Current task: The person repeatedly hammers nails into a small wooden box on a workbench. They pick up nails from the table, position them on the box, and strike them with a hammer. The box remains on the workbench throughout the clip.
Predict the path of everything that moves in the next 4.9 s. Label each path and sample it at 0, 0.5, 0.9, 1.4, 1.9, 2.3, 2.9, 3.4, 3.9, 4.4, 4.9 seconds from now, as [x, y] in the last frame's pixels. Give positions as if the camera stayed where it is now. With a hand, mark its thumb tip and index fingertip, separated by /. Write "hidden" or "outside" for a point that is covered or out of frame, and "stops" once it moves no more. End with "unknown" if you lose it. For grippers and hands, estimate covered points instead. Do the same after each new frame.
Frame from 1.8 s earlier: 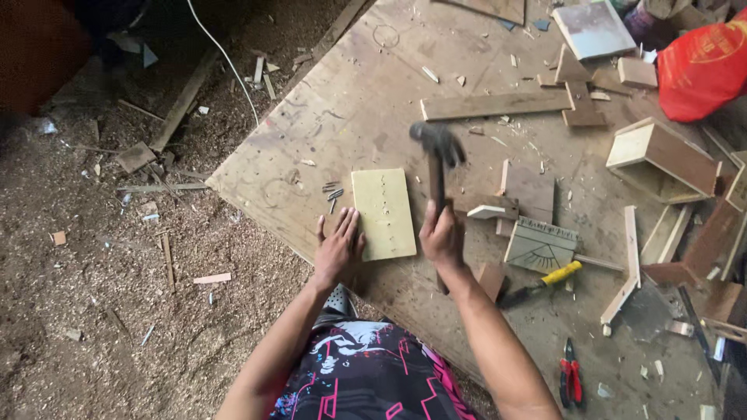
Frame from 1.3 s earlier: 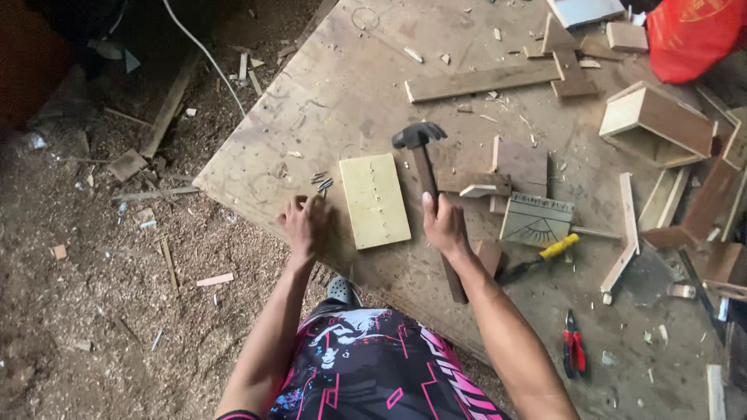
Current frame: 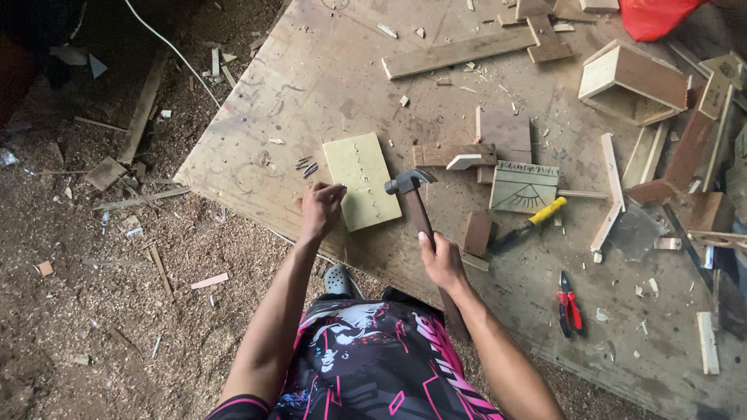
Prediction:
claw hammer with wooden handle: [425, 228] [423, 228] [424, 229] [421, 215] [406, 169] [393, 162] [387, 150] [385, 152] [387, 158] [387, 148] [401, 144]
small metal nail: [340, 188] [335, 185] [334, 192] [346, 173] [344, 138] [347, 138] [346, 138] [347, 137] hidden hidden hidden
left hand: [344, 192]/[342, 187] [340, 188]/[340, 183] [340, 191]/[337, 190] [346, 175]/[343, 172] [341, 139]/[345, 137] [344, 142]/[347, 139] [342, 142]/[346, 136] [343, 141]/[347, 137] [325, 150]/[325, 136] [352, 204]/[339, 181] [353, 207]/[340, 182]
right hand: [421, 236]/[426, 246] [421, 236]/[428, 248] [421, 238]/[428, 249] [423, 221]/[430, 230] [409, 173]/[415, 180] [396, 166]/[405, 176] [392, 159]/[397, 164] [389, 161]/[395, 167] [391, 163]/[399, 168] [393, 159]/[400, 164] [397, 148]/[403, 153]

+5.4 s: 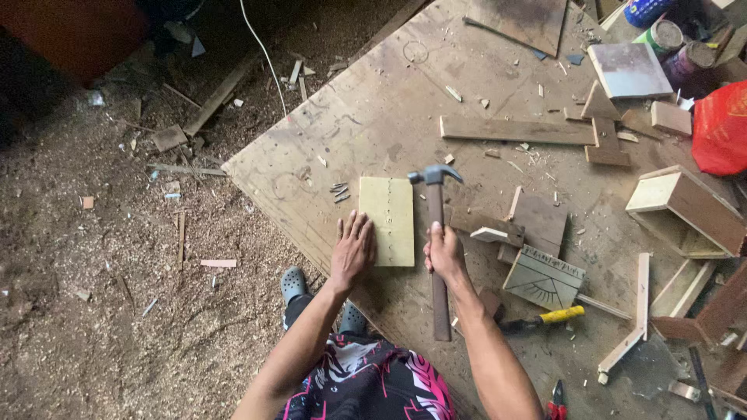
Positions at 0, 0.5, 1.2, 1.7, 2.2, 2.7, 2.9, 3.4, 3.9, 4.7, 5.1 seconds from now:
claw hammer with wooden handle: [437, 231] [427, 227] [415, 226] [409, 226] [418, 212] [419, 202] [415, 201] [430, 192] [432, 210] [413, 218] [444, 233]
small wooden box with pale yellow top: [386, 222] [384, 223] [382, 219] [379, 218] [382, 216] [384, 215] [385, 216] [383, 215] [383, 216] [382, 211] [385, 206]
left hand: [372, 239]/[368, 216] [374, 231]/[369, 206] [374, 230]/[369, 206] [375, 229]/[367, 205] [376, 231]/[371, 204] [378, 229]/[372, 202] [376, 229]/[371, 203] [375, 230]/[372, 204] [377, 231]/[372, 205] [379, 233]/[378, 207] [403, 250]/[390, 222]
right hand: [436, 222]/[429, 233] [428, 215]/[415, 229] [417, 214]/[406, 227] [409, 213]/[400, 227] [420, 223]/[424, 226] [415, 209]/[422, 203] [414, 208]/[420, 211] [425, 208]/[430, 214] [431, 201]/[427, 213] [415, 208]/[407, 221] [442, 221]/[435, 233]

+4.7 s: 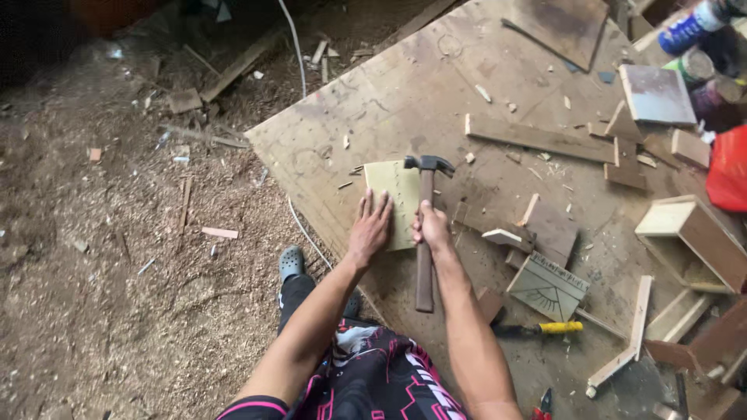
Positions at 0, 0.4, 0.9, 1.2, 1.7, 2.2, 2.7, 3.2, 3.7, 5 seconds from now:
claw hammer with wooden handle: [425, 216] [454, 234] [457, 263] [446, 244] [437, 230] [443, 234] [434, 235] [458, 245] [442, 246] [427, 221]
small wooden box with pale yellow top: [394, 205] [398, 200] [402, 205] [399, 224] [396, 234] [402, 232] [399, 231] [404, 241] [400, 237] [396, 230]
left hand: [389, 226]/[391, 201] [411, 246]/[401, 217] [408, 253]/[411, 235] [409, 272]/[402, 242] [401, 273]/[397, 245] [406, 261]/[399, 237] [403, 261]/[398, 237] [396, 274]/[398, 255] [393, 250]/[388, 219] [395, 248]/[385, 217]
right hand: [428, 205]/[418, 218] [453, 222]/[444, 233] [453, 255]/[449, 268] [441, 253]/[448, 258] [438, 240]/[447, 237] [442, 242]/[451, 236] [437, 244]/[444, 241] [458, 238]/[450, 250] [441, 236]/[430, 248] [424, 229]/[430, 235]

